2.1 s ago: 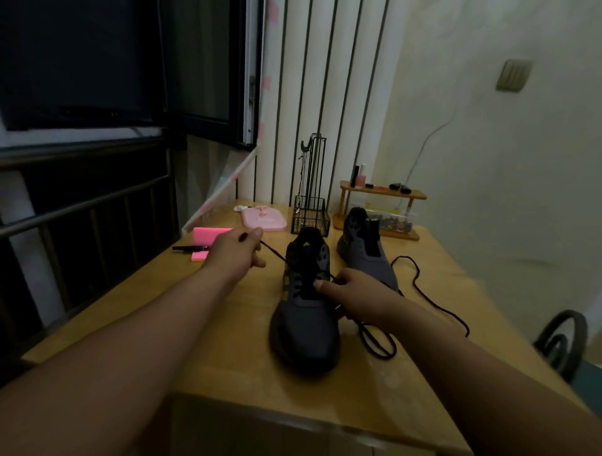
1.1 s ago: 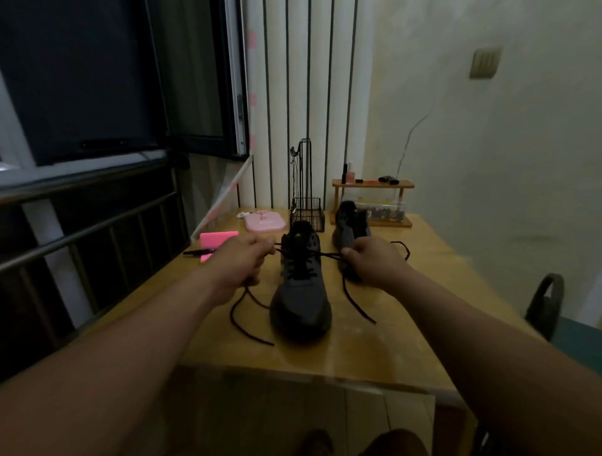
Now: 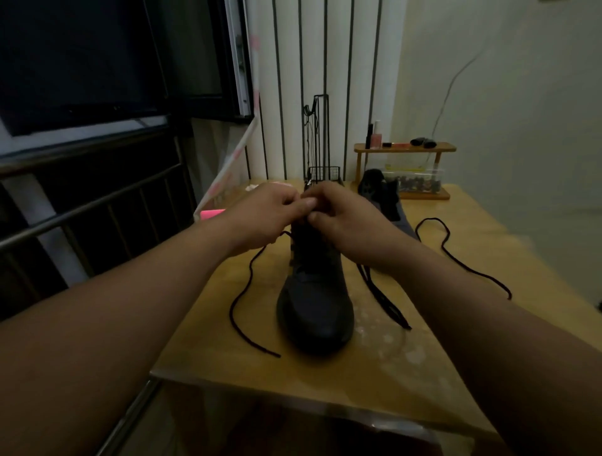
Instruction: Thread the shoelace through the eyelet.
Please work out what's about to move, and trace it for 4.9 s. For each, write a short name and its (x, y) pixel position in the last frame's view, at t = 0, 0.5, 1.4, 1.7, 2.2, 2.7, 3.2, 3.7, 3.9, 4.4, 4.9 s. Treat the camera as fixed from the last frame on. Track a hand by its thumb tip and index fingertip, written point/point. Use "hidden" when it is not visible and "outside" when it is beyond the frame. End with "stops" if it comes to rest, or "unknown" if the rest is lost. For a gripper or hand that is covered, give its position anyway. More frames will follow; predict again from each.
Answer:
dark gray sneaker: (315, 284) (315, 287) (300, 276) (300, 276) (299, 277) (306, 279) stops
left hand: (315, 197)/(305, 221) (318, 211)/(309, 218) (302, 197)/(302, 203) (303, 197)/(301, 203) (307, 198)/(307, 203) (305, 198)/(303, 204) (309, 199)/(305, 203) (306, 199)/(304, 203) (308, 199)/(304, 203) stops
right hand: (311, 212)/(304, 195) (338, 196)/(332, 205) (346, 190)/(337, 194) (340, 203)/(334, 213) (321, 225)/(318, 227) (318, 222)/(316, 227) (314, 228)/(310, 232) (319, 229)/(310, 226) (317, 229)/(313, 228) (316, 225)/(319, 228) (315, 224)/(312, 231)

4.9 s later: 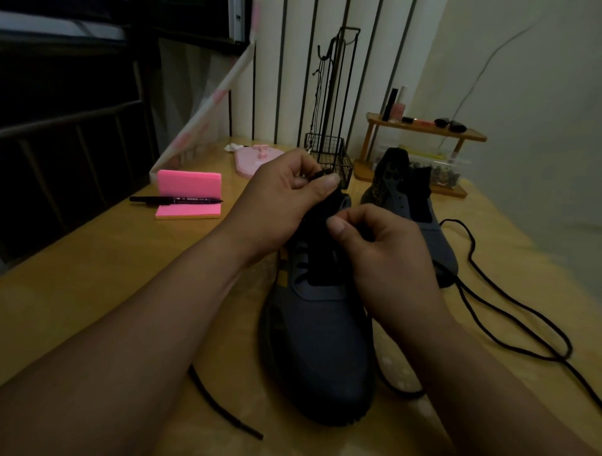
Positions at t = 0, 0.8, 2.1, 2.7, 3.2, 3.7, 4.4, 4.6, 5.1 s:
black shoelace: (323, 257) (326, 251) (316, 242) (295, 224) (287, 202) (322, 234) (326, 258) (325, 260) (319, 255)
left hand: (330, 180)/(320, 188) (317, 220)/(318, 215) (197, 154)/(197, 171) (117, 71)/(124, 88) (89, 2)/(110, 17) (233, 54)/(238, 95) (314, 144)/(303, 191) (333, 166)/(319, 209) (290, 215)/(291, 226)
right hand: (334, 220)/(327, 229) (333, 231)/(321, 234) (378, 183)/(365, 181) (223, 161)/(214, 147) outside/(187, 34) (355, 129)/(343, 163) (344, 174)/(318, 172) (327, 196)/(308, 158) (338, 222)/(337, 223)

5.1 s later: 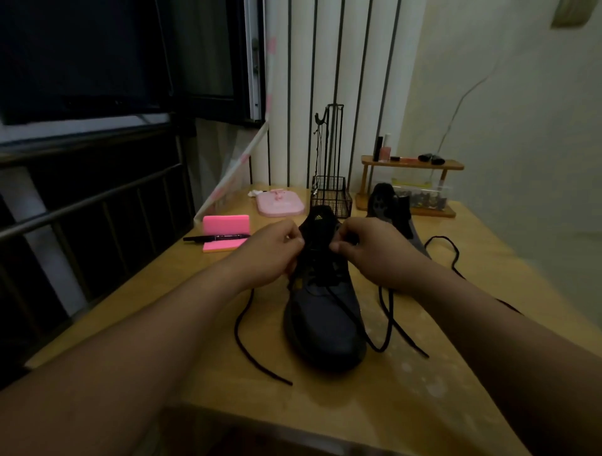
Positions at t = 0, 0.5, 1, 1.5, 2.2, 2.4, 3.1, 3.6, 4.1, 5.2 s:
black shoelace: (324, 265) (325, 265) (319, 268) (316, 266) (309, 254) (309, 254) (311, 254) (309, 272) (278, 272) (317, 264)
left hand: (301, 239)/(303, 246) (305, 230)/(304, 248) (295, 237)/(300, 253) (295, 240)/(298, 250) (231, 248)/(228, 256) (207, 260)/(210, 258) (278, 238)/(272, 252) (303, 236)/(301, 256) (308, 203)/(312, 222) (305, 238)/(308, 256)
right hand: (334, 241)/(334, 242) (343, 251)/(343, 251) (312, 234)/(311, 235) (309, 235)/(305, 234) (324, 197)/(313, 201) (338, 200)/(322, 202) (341, 202)/(326, 202) (308, 249)/(302, 250) (280, 253)/(270, 249) (314, 234)/(306, 238)

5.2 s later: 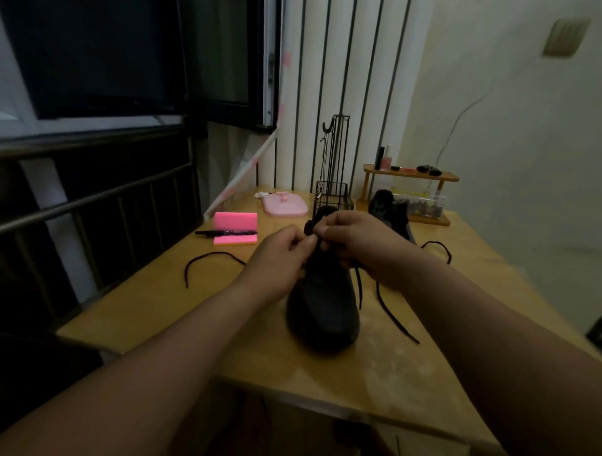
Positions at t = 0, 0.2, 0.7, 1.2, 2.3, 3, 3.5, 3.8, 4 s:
left hand: (313, 231)/(314, 248) (282, 246)/(279, 250) (326, 221)/(328, 229) (294, 216)/(305, 214) (316, 230)/(317, 237) (319, 239)/(312, 251) (320, 234)/(315, 235) (316, 243)/(319, 243) (316, 243)/(318, 243)
right hand: (321, 229)/(313, 232) (337, 227)/(328, 232) (342, 209)/(333, 212) (337, 209)/(342, 215) (339, 205)/(341, 219) (334, 207)/(336, 220) stops

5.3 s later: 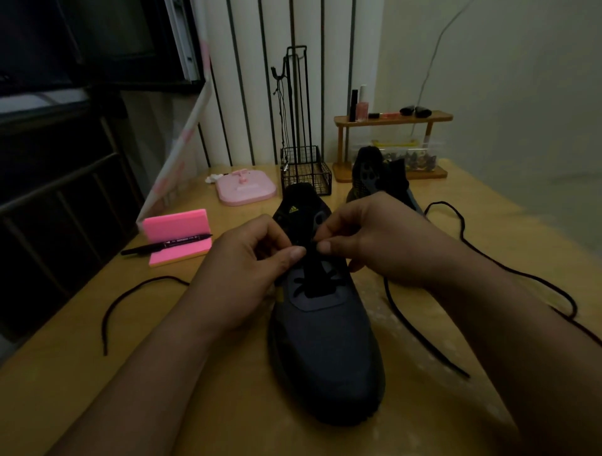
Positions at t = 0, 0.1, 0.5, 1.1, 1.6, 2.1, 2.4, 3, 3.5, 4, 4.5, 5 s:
dark gray sneaker: (323, 308) (323, 308) (324, 307) (322, 307) (323, 305) (323, 305) (323, 305) (322, 304) (327, 304) (339, 309) (334, 306) (334, 306)
black shoelace: (314, 269) (315, 269) (316, 267) (317, 267) (316, 261) (314, 251) (316, 259) (313, 252) (317, 250) (325, 251) (320, 247) (318, 253)
left hand: (299, 251)/(289, 254) (300, 251)/(288, 255) (295, 253)/(293, 254) (300, 254)/(301, 254) (281, 241)/(286, 235) (258, 235)/(270, 223) (244, 202)/(264, 183) (261, 224)/(297, 206) (278, 219)/(299, 197) (322, 226)/(324, 242) (323, 261)/(286, 243) (252, 224)/(270, 259)
right hand: (322, 243)/(316, 244) (322, 243)/(317, 245) (331, 246)/(325, 239) (318, 232)/(322, 244) (345, 190)/(342, 213) (379, 168)/(371, 185) (332, 250)/(344, 263) (340, 225)/(349, 242) (362, 189)/(353, 218) (374, 165)/(349, 190) (363, 170)/(333, 182) (348, 199)/(326, 189)

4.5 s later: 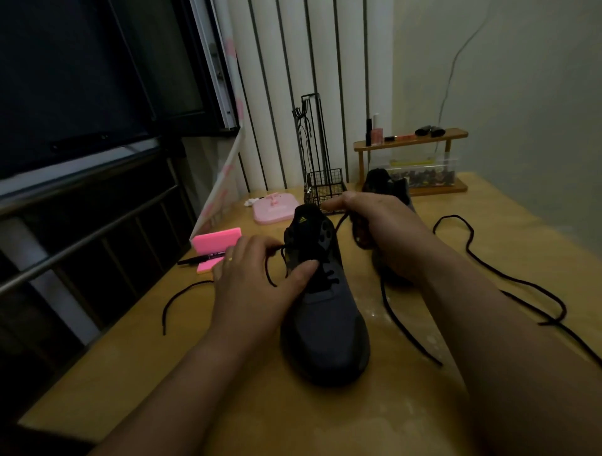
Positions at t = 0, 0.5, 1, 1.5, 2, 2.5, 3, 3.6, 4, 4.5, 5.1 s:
black shoelace: (316, 254) (313, 259) (314, 260) (313, 261) (315, 267) (317, 267) (319, 268) (323, 260) (318, 262) (320, 261) (313, 260)
left hand: (310, 263)/(288, 251) (263, 237)/(277, 263) (300, 248)/(303, 260) (306, 212)/(315, 217) (299, 210)/(305, 217) (308, 236)/(314, 236) (316, 237)/(321, 236) (290, 226)/(305, 213) (293, 232)/(306, 227) (289, 240)/(306, 228) (302, 237)/(300, 225)
right hand: (347, 193)/(325, 203) (337, 216)/(319, 209) (335, 212)/(320, 202) (318, 209)/(312, 203) (318, 218)/(321, 226) (336, 232)/(332, 224) (333, 229)/(328, 222) (367, 196)/(355, 198) (336, 224)/(338, 239) (334, 229)/(340, 244) (356, 196)/(351, 209)

